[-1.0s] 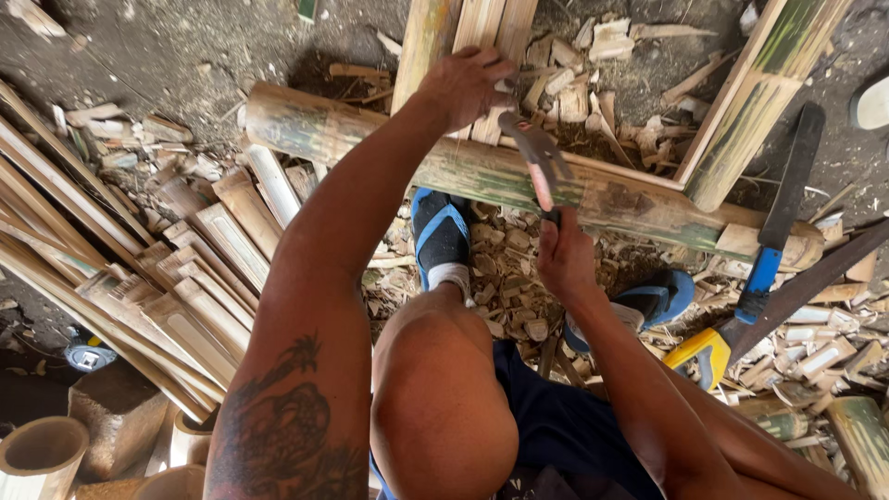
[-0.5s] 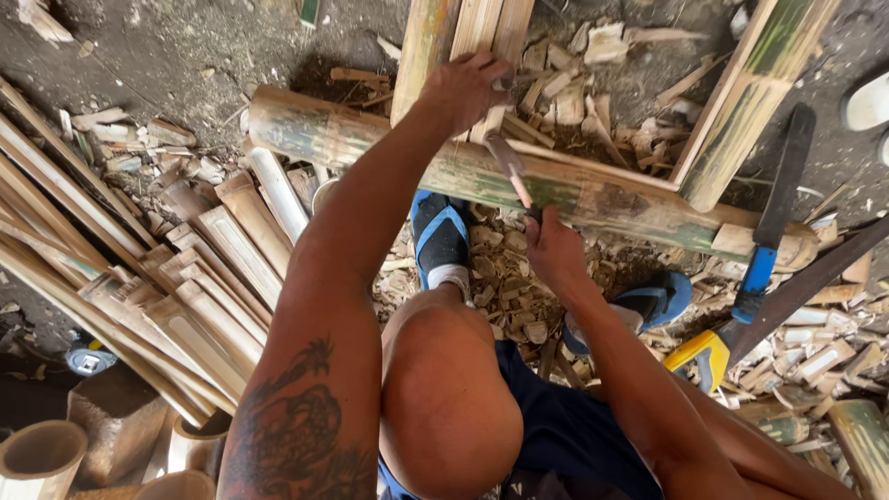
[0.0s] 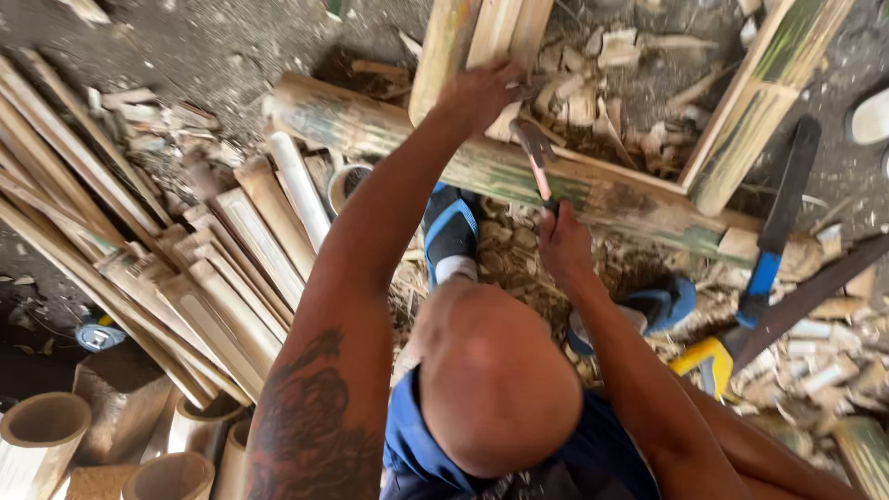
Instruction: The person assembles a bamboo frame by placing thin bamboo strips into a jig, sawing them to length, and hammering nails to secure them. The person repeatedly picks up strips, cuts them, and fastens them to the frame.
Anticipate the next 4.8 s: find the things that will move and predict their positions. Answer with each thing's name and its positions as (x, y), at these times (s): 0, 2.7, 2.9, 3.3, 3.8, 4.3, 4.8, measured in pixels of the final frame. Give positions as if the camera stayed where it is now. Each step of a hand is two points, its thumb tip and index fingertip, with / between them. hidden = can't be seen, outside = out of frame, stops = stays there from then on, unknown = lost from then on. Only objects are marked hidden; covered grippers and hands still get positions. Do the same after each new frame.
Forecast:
claw hammer with orange and black handle: (539, 167) outside outside outside outside outside (627, 75)
left hand: (499, 106)/(532, 90) outside (570, 11)/outside (570, 10)/outside (569, 13)/outside (564, 8)/outside outside
right hand: (546, 217)/(554, 215) outside (643, 4)/(645, 13) outside outside/(626, 2) outside (636, 108)/(661, 101)

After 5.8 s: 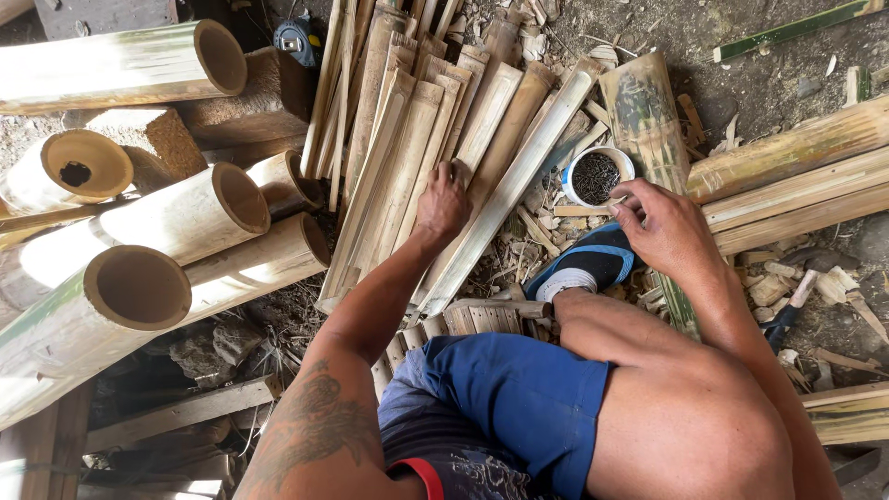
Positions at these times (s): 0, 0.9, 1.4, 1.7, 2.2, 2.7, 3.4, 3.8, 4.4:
left hand: (463, 196)/(457, 164) (456, 163)/(434, 140) (411, 175)/(409, 162) (402, 166)/(406, 133) (462, 178)/(460, 130) (419, 158)/(436, 150) (445, 172)/(427, 143) (459, 184)/(451, 172) (451, 180)/(435, 146)
right hand: (616, 208)/(617, 191) (667, 221)/(674, 207) (634, 219)/(639, 205) (643, 225)/(647, 211) (638, 229)/(642, 214) (634, 235)/(638, 221) (635, 240)/(640, 226) (620, 240)/(623, 227) (621, 240)/(624, 228)

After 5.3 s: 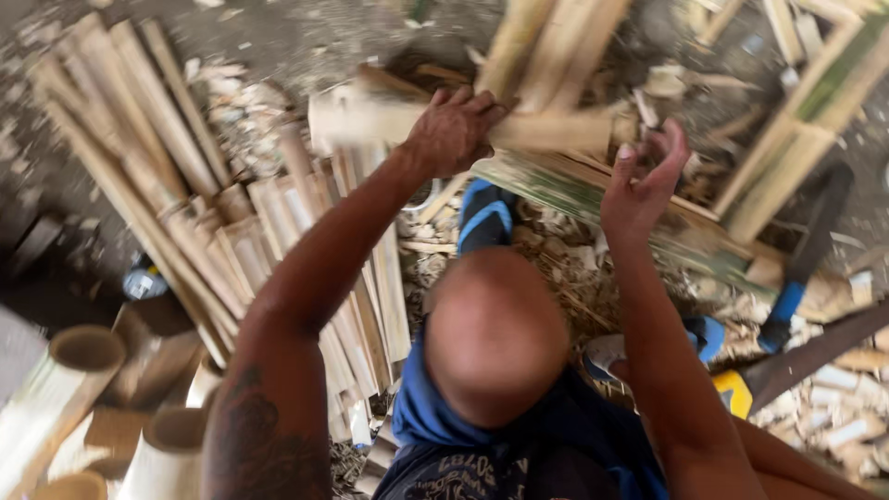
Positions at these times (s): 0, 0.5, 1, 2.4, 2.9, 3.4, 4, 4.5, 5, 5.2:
machete with blue handle: (806, 257) (806, 257) (806, 257) (806, 257) (806, 257) (806, 257) (800, 262) (759, 283) (762, 265) (763, 275)
flat pale bamboo strip: (465, 128) (612, 93) (613, 95) (609, 107) (610, 105) (623, 104) (627, 204) (657, 266) (674, 264) (672, 271)
left hand: (489, 156)/(512, 96) (593, 103)/(625, 124) (588, 95)/(632, 106) (554, 145)/(609, 141) (558, 156)/(605, 142) (568, 165)/(623, 151) (693, 245)/(684, 203) (732, 300)/(726, 253) (686, 294)/(691, 250) (629, 284)/(645, 255)
right hand: (623, 152)/(652, 131) (588, 187)/(601, 166) (618, 174)/(614, 162) (574, 183)/(588, 171) (571, 186)/(586, 173) (578, 205)/(591, 185) (754, 300)/(784, 304) (730, 328)/(756, 321) (725, 326)/(738, 328) (735, 322)/(748, 325)

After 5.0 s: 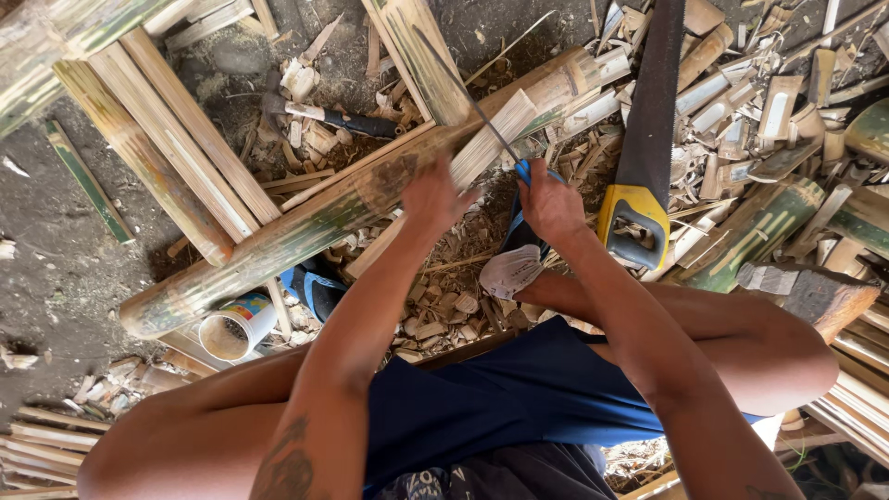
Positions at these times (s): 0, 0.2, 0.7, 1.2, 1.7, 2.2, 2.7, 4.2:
machete with blue handle: (483, 118) (489, 125) (534, 60) (583, 35) (525, 46) (511, 68) (504, 104) (530, 67)
flat pale bamboo strip: (442, 183) (448, 188) (520, 107) (543, 66) (516, 80) (507, 119) (498, 161) (253, 125)
left hand: (474, 192)/(442, 159) (430, 234)/(418, 201) (491, 213)/(485, 180) (500, 184)/(492, 150) (478, 203)/(471, 169) (479, 211)/(477, 186) (473, 214)/(466, 189) (253, 141)/(243, 115)
right hand: (521, 184)/(534, 173) (519, 176)/(532, 165) (549, 131)/(565, 113) (581, 108)/(601, 90) (545, 114)/(564, 93) (530, 144)/(547, 128) (531, 164)/(550, 146) (291, 185)/(294, 171)

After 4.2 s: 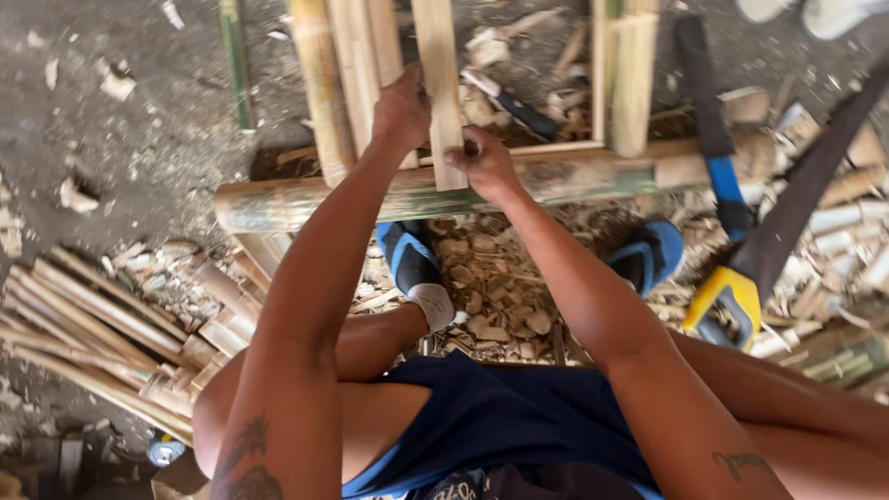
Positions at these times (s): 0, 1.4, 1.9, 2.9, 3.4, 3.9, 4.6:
claw hammer with orange and black handle: (497, 94) (497, 94) (497, 94) (498, 89) (558, 93) (471, 176) (474, 173)
flat pale bamboo strip: (439, 83) (412, 85) (412, 85) (412, 85) (422, 73) (422, 75) (426, 68)
left hand: (427, 98)/(425, 69) (384, 144)/(389, 84) (317, 272)/(317, 266) (404, 138)/(408, 126) (431, 152)/(427, 148) (432, 163)/(437, 144) (427, 161)/(428, 156)
right hand: (442, 153)/(446, 140) (434, 126)/(450, 112) (370, 200)/(371, 192) (522, 118)/(521, 88) (557, 119)/(556, 96) (491, 208)/(494, 185) (493, 209)/(498, 191)

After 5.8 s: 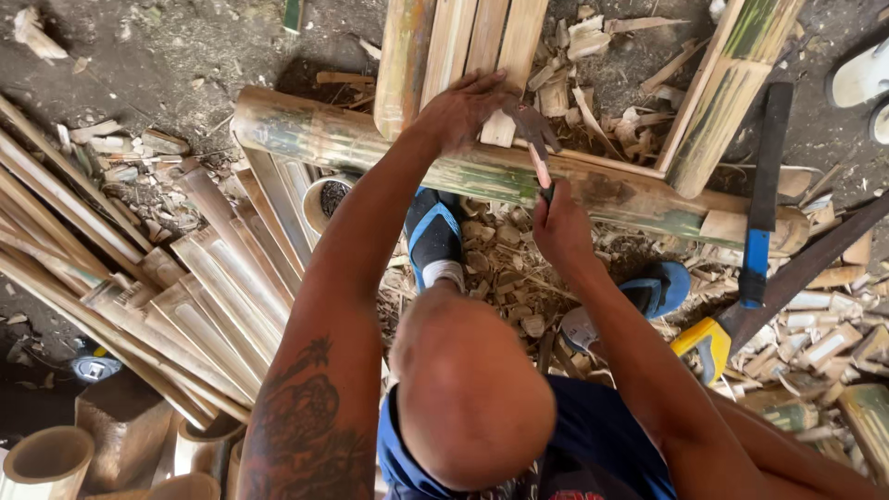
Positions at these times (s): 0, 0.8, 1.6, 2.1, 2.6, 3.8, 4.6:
claw hammer with orange and black handle: (539, 164) (464, 147) (481, 124) outside outside outside outside
left hand: (469, 143)/(509, 101) (339, 217)/(338, 215) (364, 146)/(368, 138) unknown
right hand: (542, 205)/(551, 200) (482, 180)/(496, 169) (496, 164)/(507, 154) (611, 38)/(611, 48) outside outside (529, 50)/(543, 21)

